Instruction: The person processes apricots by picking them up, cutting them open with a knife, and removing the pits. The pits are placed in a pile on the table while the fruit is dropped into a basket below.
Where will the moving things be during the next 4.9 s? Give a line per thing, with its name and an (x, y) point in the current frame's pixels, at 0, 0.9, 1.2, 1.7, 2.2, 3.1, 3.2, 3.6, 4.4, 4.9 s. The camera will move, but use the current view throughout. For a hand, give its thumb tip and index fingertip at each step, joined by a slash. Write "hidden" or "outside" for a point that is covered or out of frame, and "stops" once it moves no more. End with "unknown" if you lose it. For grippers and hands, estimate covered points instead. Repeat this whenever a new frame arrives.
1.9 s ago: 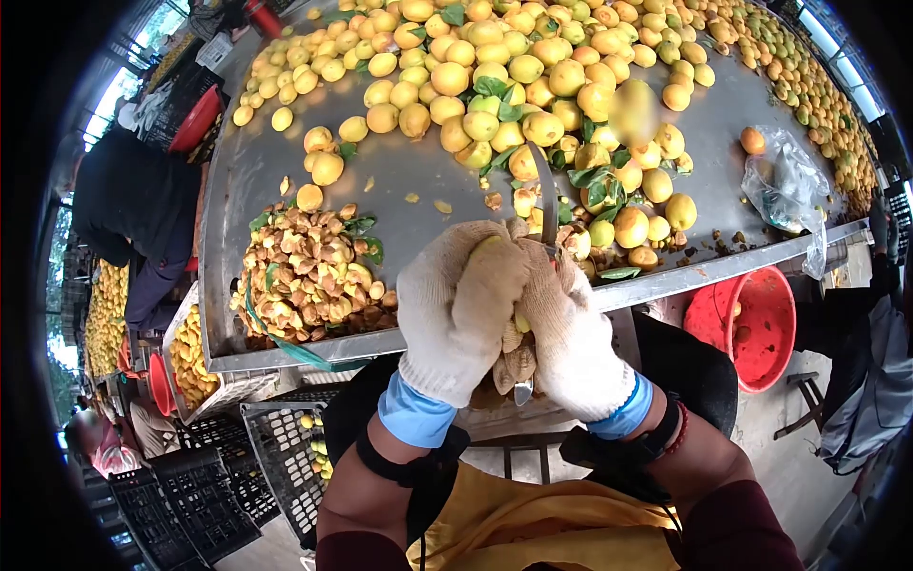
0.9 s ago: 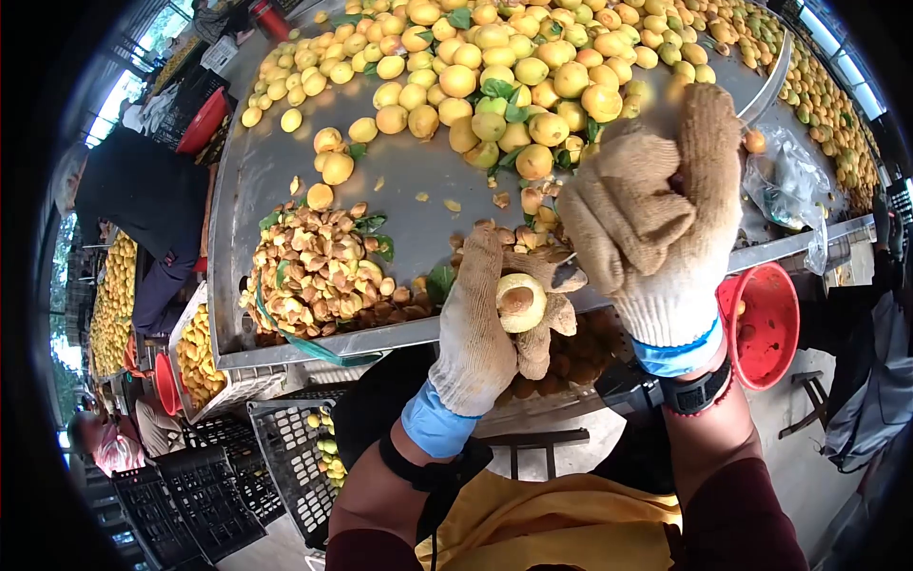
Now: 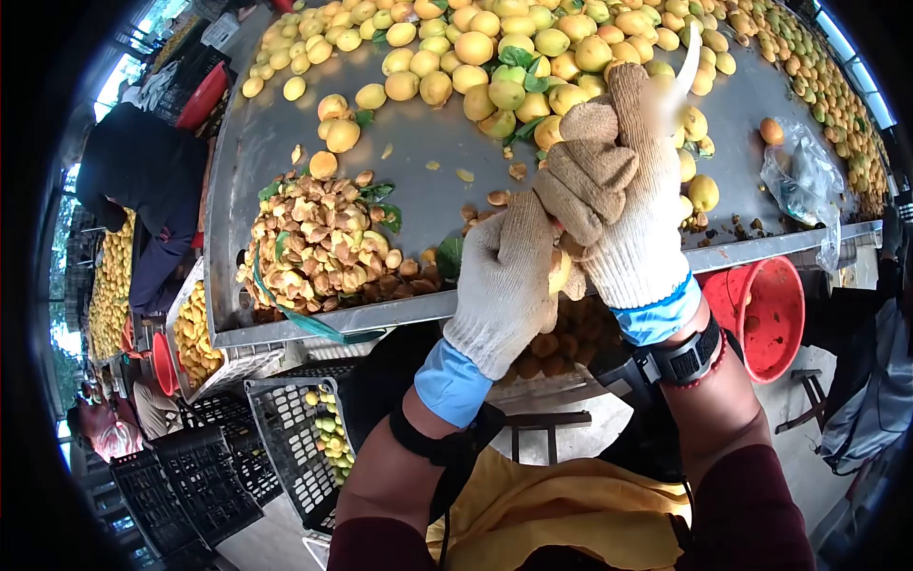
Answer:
curved knife with red handle: (668, 111) (653, 111) (661, 113) (658, 108) (663, 112) (536, 160) (528, 174) (533, 169) (532, 151) (531, 183)
pale yellow apricot: (556, 271) (546, 251) (544, 239) (546, 220) (551, 218) hidden hidden hidden hidden (506, 195)
left hand: (564, 249)/(537, 200) (528, 180)/(556, 181) (526, 174)/(556, 180) (534, 154)/(570, 167) (536, 155)/(575, 162) (463, 161)/(480, 139) (468, 172)/(487, 154) (482, 182)/(502, 164) (478, 165)/(496, 166) (463, 173)/(503, 149)
right hand: (638, 82)/(582, 129) (601, 99)/(545, 125) (627, 77)/(586, 119) (641, 73)/(611, 108) (660, 77)/(641, 114) (493, 214)/(505, 156) (490, 220)/(501, 161) (509, 213)/(519, 190) (520, 171)/(515, 181) (516, 211)/(520, 158)

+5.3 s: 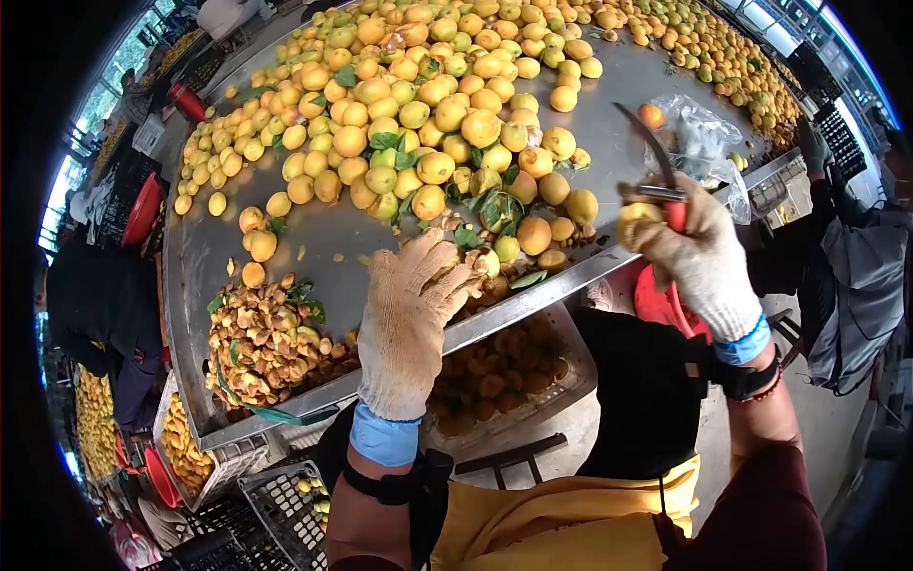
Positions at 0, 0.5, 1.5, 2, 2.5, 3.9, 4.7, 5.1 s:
curved knife with red handle: (671, 197) (740, 252) (546, 115) (552, 139) (769, 225) (694, 226) (455, 206) (491, 167)
pale yellow apricot: (639, 224) (711, 276) hidden hidden hidden hidden hidden hidden
bunch of green leaves: (499, 208) (499, 208) (520, 149) (550, 183) (756, 267) hidden hidden hidden
small yellow-green apricot: (506, 250) (506, 250) (506, 250) (506, 250) (506, 250) (506, 250) (449, 244) (364, 298)
left hand: (391, 267)/(428, 240) (388, 263)/(430, 250) (265, 291)/(312, 267) (303, 277)/(352, 261) (328, 284)/(376, 268) (365, 288)/(398, 278) (350, 290)/(367, 269) (360, 301)/(368, 273)
right hand: (639, 235)/(629, 200) (717, 276)/(706, 248) (541, 135)/(553, 129) (544, 164)/(549, 150) (762, 228)/(764, 208) (672, 258)/(668, 228) (445, 233)/(441, 244) (464, 203)/(472, 199)

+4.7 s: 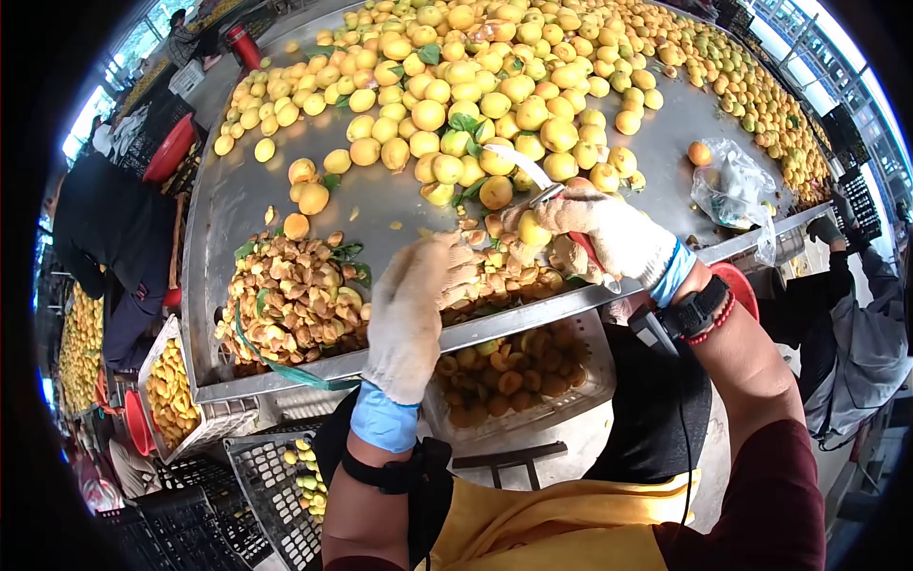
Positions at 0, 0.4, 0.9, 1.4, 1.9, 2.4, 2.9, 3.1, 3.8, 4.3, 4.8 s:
curved knife with red handle: (553, 194) (585, 168) (524, 152) (497, 233) (538, 211) (581, 266) (617, 266) (619, 249) (636, 210) (589, 247) (579, 239)
small yellow-green apricot: (534, 228) (438, 265) (430, 288) (452, 306) (419, 299) (440, 280) (235, 451) hidden hidden hidden hidden
greenish-yellow apricot: hidden hidden (500, 185) (462, 262) (496, 223) (544, 266) (578, 263) (578, 250) (601, 211) (545, 250) (579, 232)
blemished yellow-orange apricot: hidden hidden (411, 196) (411, 196) (411, 196) (411, 196) (411, 196) (411, 196) (393, 196) (402, 278) (806, 257)
left hand: (438, 251)/(451, 236) (443, 264)/(449, 240) (412, 245)/(446, 240) (429, 257)/(461, 249) (385, 251)/(438, 252) (384, 248)/(451, 226) (224, 447)/(235, 427) (233, 468)/(239, 462) (396, 203)/(388, 196) (363, 289)/(404, 247) (804, 279)/(786, 240)
right hand: (543, 216)/(530, 226) (558, 193)/(559, 193) (517, 195)/(510, 184) (483, 281)/(449, 232) (529, 216)/(486, 216) (580, 256)/(542, 266) (614, 259)/(576, 265) (612, 244)/(572, 242) (630, 204)/(583, 194) (580, 246)/(552, 252) (584, 253)/(566, 227)

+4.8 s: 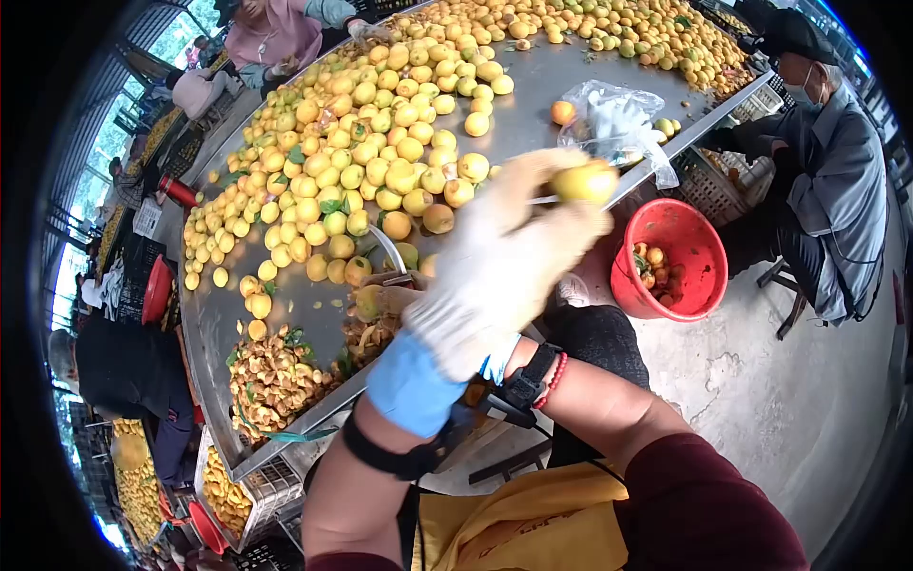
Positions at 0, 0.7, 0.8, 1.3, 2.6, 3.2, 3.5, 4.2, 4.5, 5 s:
curved knife with red handle: (401, 274) (461, 230) (454, 227) (434, 246) (466, 232) (420, 269) (395, 312) (367, 350) (364, 354) (354, 351)
greenish-yellow apricot: (393, 270) (425, 233) (422, 232) (401, 253) (427, 240) (336, 339) (310, 333) stops
orange apricot: (358, 271) (358, 271) (358, 271) (358, 271) (374, 238) (309, 299) hidden hidden hidden hidden
left hand: (580, 213)/(564, 176) (308, 216)/(299, 215) (330, 202)/(308, 205) (289, 228)/(292, 228) (363, 214)/(367, 210) (312, 337)/(341, 299) (285, 332)/(305, 295) (305, 341)/(309, 304) stops
right hand: (404, 284)/(391, 269) (446, 223)/(435, 234) (441, 221)/(431, 233) (417, 246)/(403, 255) (441, 236)/(425, 233) (397, 294)/(389, 285) (372, 331)/(368, 329) (344, 369)/(346, 334) (344, 370)/(341, 328) (332, 367)/(342, 337)

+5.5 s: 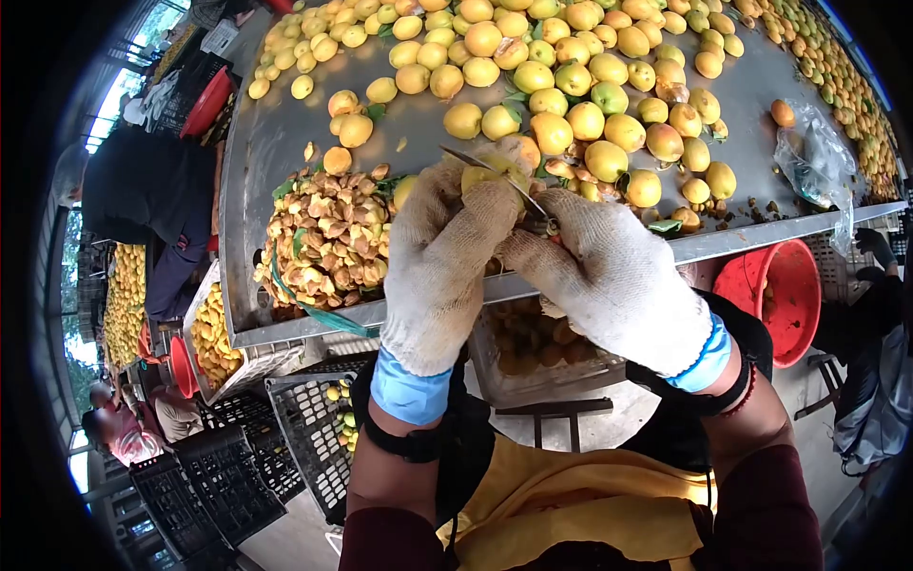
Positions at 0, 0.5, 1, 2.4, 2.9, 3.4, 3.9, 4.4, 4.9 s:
curved knife with red handle: (549, 223) (543, 212) (530, 208) (544, 225) (595, 168) (730, 145) (752, 112) (709, 96) (748, 90)
greenish-yellow apricot: (492, 183) (491, 169) (483, 164) (495, 184) (533, 227) (509, 243) (580, 264) (576, 236) (561, 214)
left hand: (484, 185)/(505, 145) (459, 171)/(496, 135) (483, 173)/(498, 134) (475, 178)/(505, 150) (501, 199)/(526, 161) (470, 190)/(540, 196) (566, 220)/(563, 196) (564, 180)/(561, 158) (502, 157)/(586, 165)
right hand: (512, 250)/(527, 213) (507, 235)/(518, 193) (512, 231)/(518, 197) (511, 244)/(517, 245) (560, 195)/(551, 207) (701, 102)/(631, 105) (725, 83)/(641, 122) (687, 57)/(639, 87) (727, 42)/(654, 64)

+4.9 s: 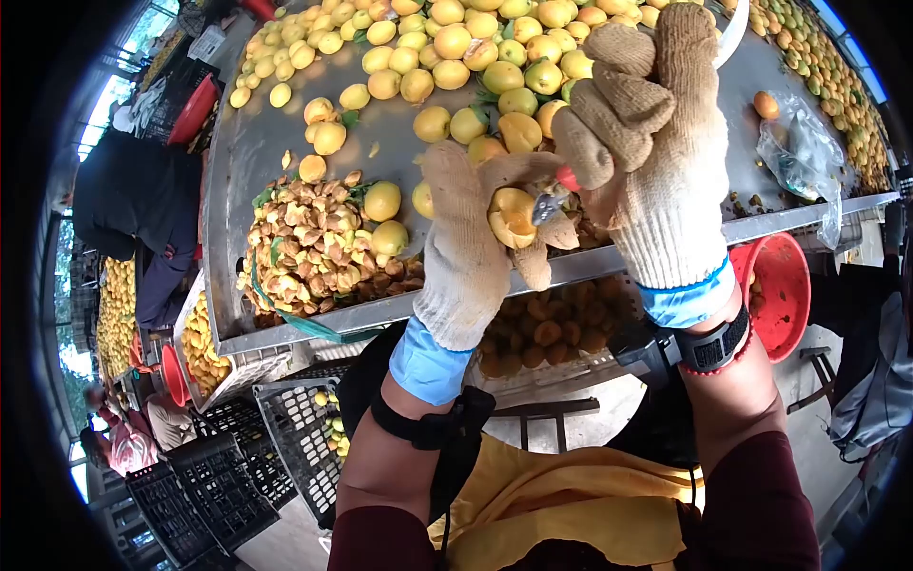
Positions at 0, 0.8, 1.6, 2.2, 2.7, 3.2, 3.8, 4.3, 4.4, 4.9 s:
curved knife with red handle: (706, 71) (687, 130) (567, 244) (538, 270) (538, 300) (490, 256) (475, 254) (475, 302) (470, 305) (476, 248)
green apricot: (424, 200) (444, 189) (453, 248) (458, 276) (457, 302) (428, 271) (417, 263) (382, 243) (370, 249) (392, 202)
left hand: (444, 163)/(544, 165) (462, 201)/(428, 166) (420, 196)/(456, 159) (462, 236)/(464, 166) (428, 269)/(449, 187) (430, 223)/(428, 164) (413, 198)/(419, 162) (292, 194)/(386, 118) (282, 204)/(374, 123) (412, 203)/(411, 128)
right hand: (682, 22)/(596, 52) (674, 108)/(641, 124) (527, 279)/(507, 244) (501, 313)/(485, 237) (479, 337)/(483, 287) (492, 307)/(497, 287) (495, 289)/(483, 354) (474, 350)/(469, 359) (468, 357)/(463, 365) (463, 293)/(469, 313)

